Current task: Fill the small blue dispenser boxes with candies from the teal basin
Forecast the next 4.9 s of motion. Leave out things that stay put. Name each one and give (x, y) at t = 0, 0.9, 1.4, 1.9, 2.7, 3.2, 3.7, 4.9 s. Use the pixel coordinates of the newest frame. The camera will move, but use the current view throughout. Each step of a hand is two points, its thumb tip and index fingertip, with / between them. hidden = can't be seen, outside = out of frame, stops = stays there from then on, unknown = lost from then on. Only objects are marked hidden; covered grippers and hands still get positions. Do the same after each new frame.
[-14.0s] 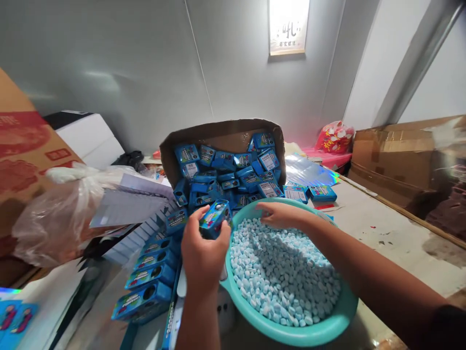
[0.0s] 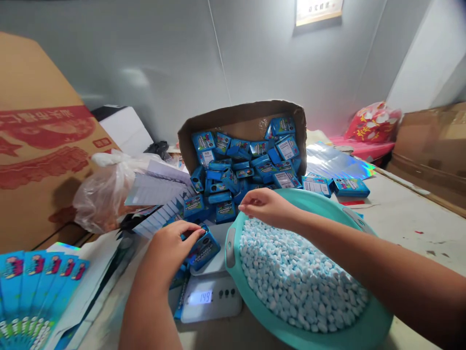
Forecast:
left hand: (203, 228)/(202, 233) (286, 278)/(278, 266) (307, 292)/(296, 289) (280, 263)/(274, 266) (203, 229)/(204, 232) (210, 226)/(211, 229) (193, 227)/(192, 230) (221, 227)/(222, 220)
right hand: (241, 209)/(243, 214) (267, 246)/(259, 244) (269, 245)/(265, 240) (269, 246)/(266, 242) (260, 248)/(265, 240) (260, 247)/(264, 238) (260, 247)/(264, 239) (270, 259)/(264, 244)

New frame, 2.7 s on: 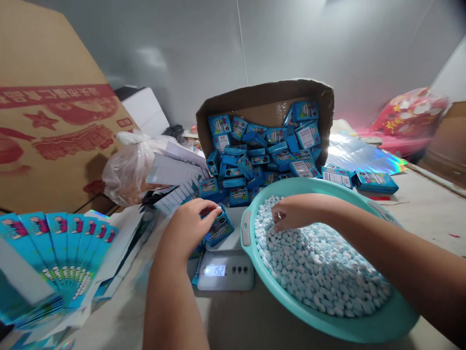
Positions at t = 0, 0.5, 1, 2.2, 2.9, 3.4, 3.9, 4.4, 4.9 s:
small blue dispenser box: (218, 227) (218, 227) (218, 227) (218, 227) (226, 227) (182, 265) (184, 263) (185, 245) (185, 245)
left hand: (221, 209)/(220, 212) (229, 205)/(228, 209) (211, 206)/(209, 209) (240, 207)/(240, 200) (237, 206)/(228, 197) (191, 256)/(181, 247) (194, 255)/(188, 243) (220, 197)/(220, 189) (233, 183)/(234, 174)
right hand: (275, 232)/(279, 225) (275, 231)/(278, 224) (276, 231)/(279, 224) (285, 243)/(278, 229) (281, 225)/(286, 221) (278, 225)/(282, 220) (277, 229)/(280, 222) (276, 232)/(280, 222) (278, 257)/(267, 232)

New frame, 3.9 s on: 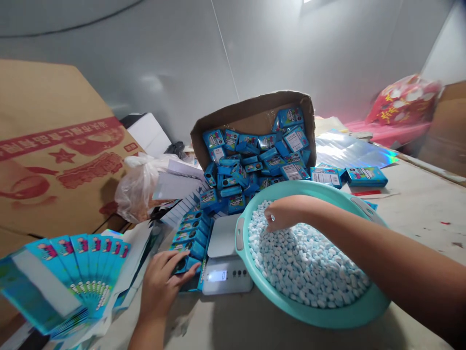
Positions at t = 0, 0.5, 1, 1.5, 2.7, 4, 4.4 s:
small blue dispenser box: (186, 269) (182, 255) stops
small blue dispenser box: hidden hidden hidden (261, 202) (252, 200) (276, 220) (277, 220)
handful of blue and white candies: hidden hidden hidden hidden (289, 208) (294, 186) (291, 186)
left hand: (196, 262)/(190, 252) (216, 206)/(216, 199) (229, 191)/(230, 183) (266, 208)/(256, 201) (246, 198)/(224, 187) (276, 229)/(276, 211) (287, 224)/(283, 212)
right hand: (268, 232)/(273, 225) (266, 235)/(272, 225) (268, 258)/(260, 236) (278, 225)/(279, 220) (282, 222)/(279, 212) (286, 174)/(291, 176) (282, 175)/(289, 179)

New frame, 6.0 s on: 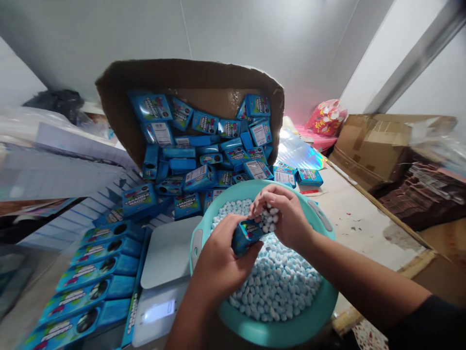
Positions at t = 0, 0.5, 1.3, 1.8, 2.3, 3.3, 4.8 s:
small blue dispenser box: (248, 235) (250, 235) (250, 231) (250, 232) (246, 228) (242, 228) (239, 226)
left hand: (257, 241)/(254, 224) (260, 240)/(257, 223) (258, 238)/(253, 216) (261, 236)/(253, 218) (254, 233)/(244, 215) (252, 233)/(236, 216) (250, 231)/(240, 212)
right hand: (264, 195)/(264, 203) (268, 192)/(266, 207) (271, 199)/(269, 214) (271, 200)/(268, 215) (270, 213)/(254, 210) (266, 207)/(241, 193) (245, 209)/(241, 203)

